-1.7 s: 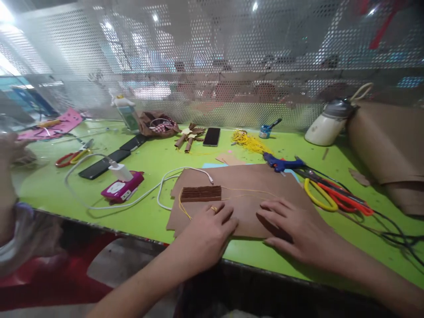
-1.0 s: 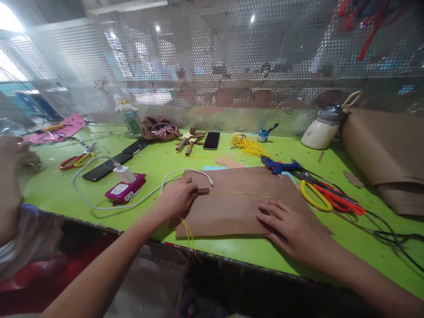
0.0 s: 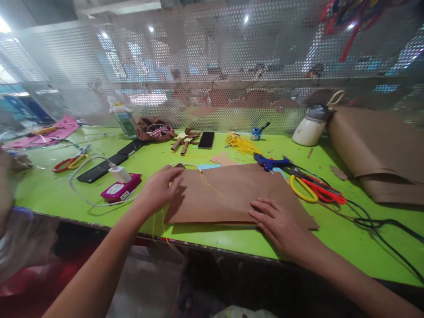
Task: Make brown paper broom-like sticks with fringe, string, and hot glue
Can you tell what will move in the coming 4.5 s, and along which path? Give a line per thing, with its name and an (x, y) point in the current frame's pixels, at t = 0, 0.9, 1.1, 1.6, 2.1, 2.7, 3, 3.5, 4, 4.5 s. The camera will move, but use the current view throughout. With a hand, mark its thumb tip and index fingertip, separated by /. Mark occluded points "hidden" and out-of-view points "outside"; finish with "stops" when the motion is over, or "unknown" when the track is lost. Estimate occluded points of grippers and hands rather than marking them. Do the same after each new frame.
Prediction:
brown paper sheet: (233, 197) (236, 209) (236, 212) (238, 211) (242, 204) (242, 211) (241, 215) (244, 219) (235, 221) (241, 224)
left hand: (182, 179)/(183, 174) (182, 191)/(181, 185) (193, 196)/(192, 189) (211, 224)/(212, 222) (227, 210)/(226, 211) (226, 192)/(224, 189) (229, 194)/(223, 186) (226, 193)/(224, 191) (199, 145)/(195, 162) (230, 181)/(231, 171)
right hand: (259, 223)/(249, 214) (273, 248)/(255, 233) (273, 247)/(255, 233) (283, 249)/(268, 231) (283, 239)/(270, 235) (261, 195)/(256, 179) (260, 195)/(260, 187) (256, 196)/(256, 193) (259, 199)/(253, 200) (254, 196)/(253, 199)

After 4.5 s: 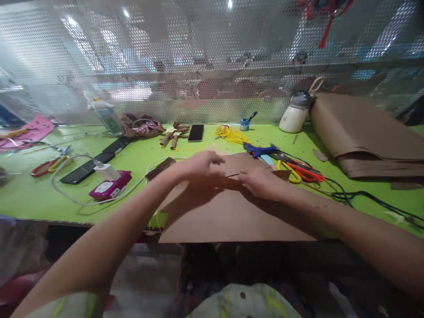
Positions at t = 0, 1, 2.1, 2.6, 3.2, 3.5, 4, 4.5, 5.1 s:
brown paper sheet: (232, 208) (237, 213) (240, 214) (245, 217) (243, 212) (232, 213) (238, 212) stops
left hand: (220, 170)/(221, 161) (211, 191)/(210, 193) (205, 203)/(213, 195) (232, 216)/(231, 196) (236, 214)/(234, 195) (230, 212)/(233, 194) (232, 209)/(232, 190) (233, 209)/(234, 195) (230, 206)/(235, 189)
right hand: (244, 182)/(243, 185) (265, 188)/(266, 194) (274, 197)/(267, 198) (280, 201)/(265, 198) (272, 208)/(256, 193) (229, 215)/(226, 191) (260, 195)/(247, 185) (265, 196)/(247, 187) (245, 198)/(232, 188)

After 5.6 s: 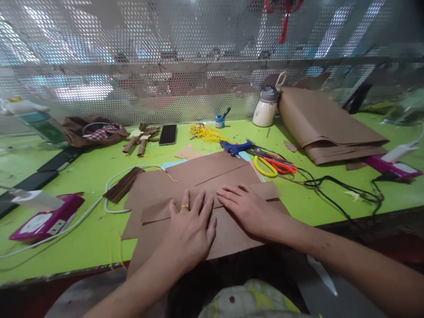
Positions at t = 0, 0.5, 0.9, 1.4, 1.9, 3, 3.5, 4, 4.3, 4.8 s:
brown paper sheet: (217, 225) (219, 225) (220, 225) (218, 227) (224, 221) (218, 229) (211, 231) (209, 227) (215, 223) (219, 222)
left hand: (212, 219)/(212, 198) (215, 220)/(213, 200) (216, 220)/(215, 201) (215, 219)/(215, 200) (215, 218)/(215, 199) (214, 230)/(210, 204) (203, 239)/(189, 209) (187, 224)/(169, 206) (179, 218)/(168, 211) (172, 204)/(169, 204)
right hand: (235, 209)/(217, 199) (235, 203)/(225, 200) (237, 206)/(225, 201) (230, 210)/(215, 197) (256, 205)/(252, 188) (223, 221)/(213, 205) (226, 222)/(214, 206) (226, 218)/(221, 197) (250, 205)/(249, 187) (262, 190)/(263, 188)

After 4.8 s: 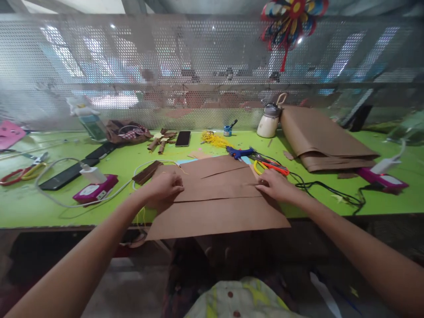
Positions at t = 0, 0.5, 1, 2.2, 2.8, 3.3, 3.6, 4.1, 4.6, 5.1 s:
brown paper sheet: (219, 208) (228, 201) (223, 193) (208, 187) (207, 188) (208, 189) (212, 185) (217, 193) (218, 193) hidden
red and black utility knife: (271, 166) hidden hidden hidden (277, 199) (287, 203) (295, 212) (298, 224) (299, 225) (293, 225)
left hand: (184, 188)/(180, 189) (182, 190)/(175, 196) (227, 218)/(230, 230) (225, 208)/(222, 199) (233, 201)/(233, 190) (234, 202)/(231, 188) (235, 192)/(227, 199) (247, 208)/(254, 204) (254, 226)/(261, 203) unknown
right hand: (257, 186)/(258, 185) (267, 164)/(267, 163) (170, 137)/(159, 122) unknown

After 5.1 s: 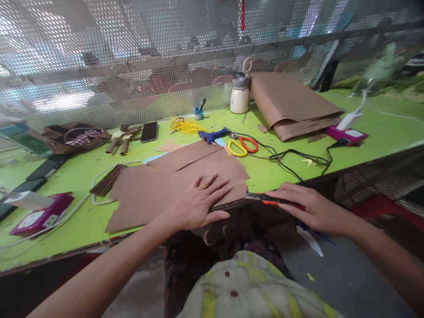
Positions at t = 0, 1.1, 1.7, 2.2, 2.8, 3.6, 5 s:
brown paper sheet: hidden (183, 194) (195, 190) (198, 193) (198, 194) (199, 193) (197, 201)
red and black utility knife: (269, 201) (261, 205) (279, 190) (286, 204) (284, 210) (269, 212) (254, 218)
right hand: (283, 206)/(266, 196) (276, 212)/(258, 201) (293, 199)/(277, 188) (303, 213)/(282, 198) (303, 219)/(283, 206) (287, 221)/(268, 210) (267, 225)/(250, 214)

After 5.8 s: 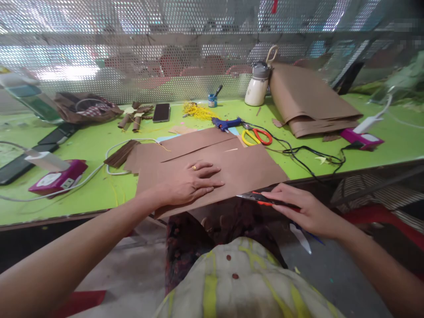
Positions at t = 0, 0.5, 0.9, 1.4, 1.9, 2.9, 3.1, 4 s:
red and black utility knife: (264, 200) (252, 203) (240, 206) (220, 215) (198, 225) (174, 235) (163, 260) (250, 130)
left hand: (210, 190)/(224, 185) (209, 190)/(224, 185) (210, 191)/(225, 186) (211, 194)/(224, 187) (211, 195)/(224, 188) (210, 195)/(223, 189) (210, 196)/(223, 188) (208, 181)/(220, 174)
right hand: (277, 207)/(260, 196) (266, 210)/(249, 200) (257, 212)/(240, 203) (239, 219)/(222, 210) (221, 227)/(203, 219) (197, 237)/(179, 229) (202, 257)/(183, 254) (241, 166)/(233, 157)

